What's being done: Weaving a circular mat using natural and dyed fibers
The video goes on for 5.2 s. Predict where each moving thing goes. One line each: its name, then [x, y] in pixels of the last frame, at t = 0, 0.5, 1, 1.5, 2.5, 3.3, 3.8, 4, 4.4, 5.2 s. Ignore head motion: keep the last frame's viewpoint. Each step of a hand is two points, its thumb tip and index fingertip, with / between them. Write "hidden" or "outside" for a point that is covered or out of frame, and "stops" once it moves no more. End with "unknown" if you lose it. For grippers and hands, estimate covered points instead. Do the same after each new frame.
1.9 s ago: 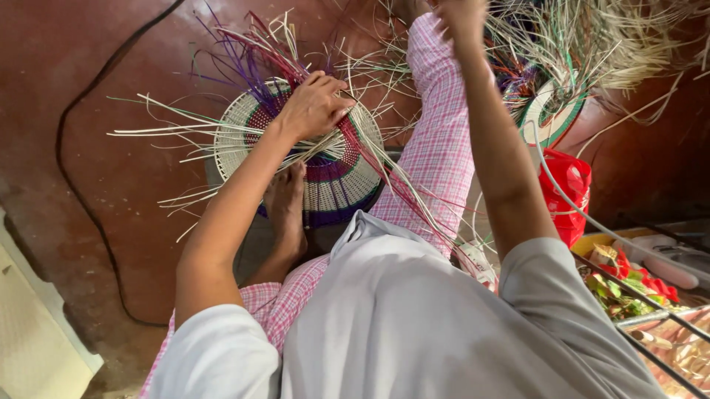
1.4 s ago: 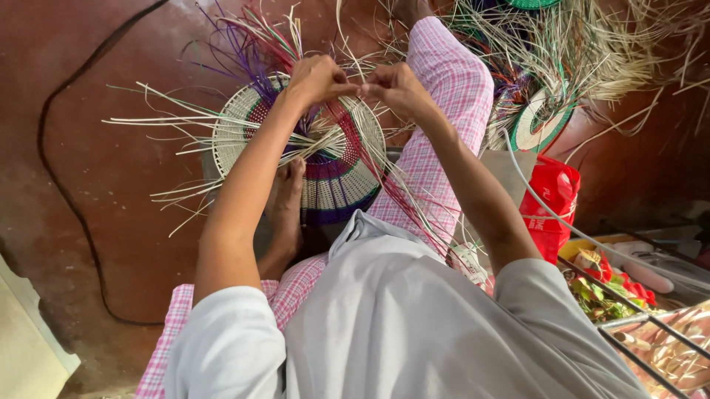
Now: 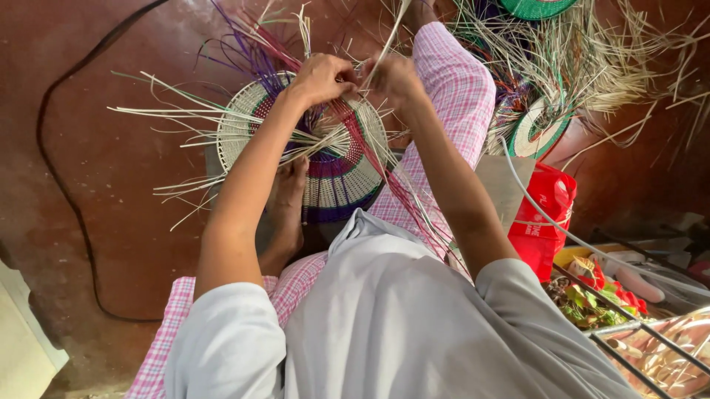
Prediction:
pale natural fiber strand: [384, 50] [389, 49] [366, 46] [327, 126] hidden hidden [325, 165] [316, 165] [349, 115] hidden
left hand: [354, 91]/[355, 87] [336, 68]/[339, 87] [374, 90]/[368, 106] [324, 131]/[324, 138] [329, 126]/[326, 123] [329, 110]/[328, 101] [332, 145]/[327, 138] [316, 175]/[304, 188] [336, 139]/[326, 137] [314, 157]/[310, 159]
right hand: [378, 57]/[369, 66] [357, 91]/[353, 104] [365, 21]/[351, 31] [356, 95]/[362, 101] [340, 119]/[348, 116] [340, 116]/[346, 114] [335, 119]/[333, 119] [367, 85]/[357, 84] [372, 109]/[366, 100] [349, 122]/[347, 120]

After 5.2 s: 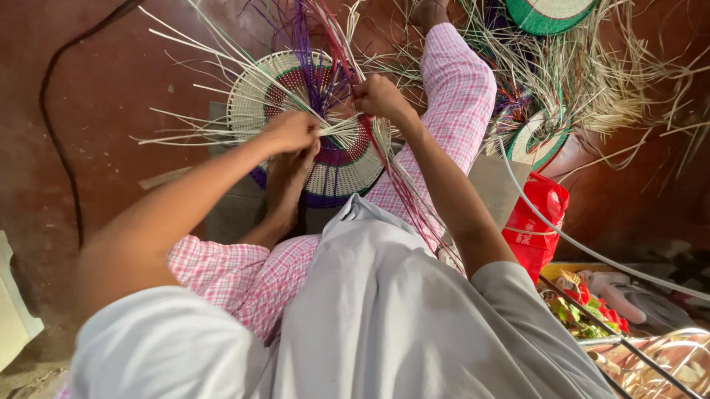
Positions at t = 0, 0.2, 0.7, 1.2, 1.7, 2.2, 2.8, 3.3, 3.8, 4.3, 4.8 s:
left hand: [318, 140]/[314, 142] [257, 153]/[258, 145] [321, 114]/[324, 119] [362, 48]/[361, 55] outside [352, 115]/[352, 108] [355, 114]/[354, 113] [360, 113]/[353, 110] [362, 107]/[353, 104] [366, 108]/[354, 104] [364, 111]/[354, 115]
right hand: [355, 109]/[354, 107] [353, 99]/[353, 101] [343, 79]/[342, 86] [378, 94]/[383, 105] [383, 127]/[379, 92] [378, 74]/[384, 66] [344, 91]/[354, 90] [354, 104]/[366, 100] [353, 91]/[358, 91] [351, 90]/[357, 85] [356, 93]/[363, 91]

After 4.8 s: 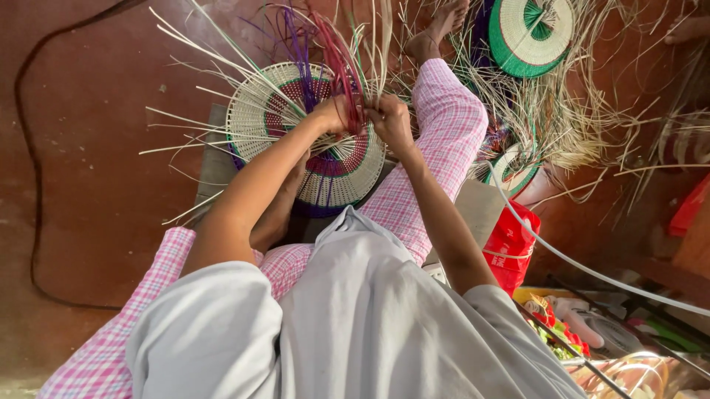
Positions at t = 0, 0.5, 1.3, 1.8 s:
left hand: [366, 128]/[355, 130] [373, 126]/[359, 131] [367, 117]/[364, 116] [375, 119]/[364, 122]
right hand: [360, 110]/[367, 109] [368, 114]/[371, 110] [371, 124]/[375, 119] [378, 115]/[379, 114]

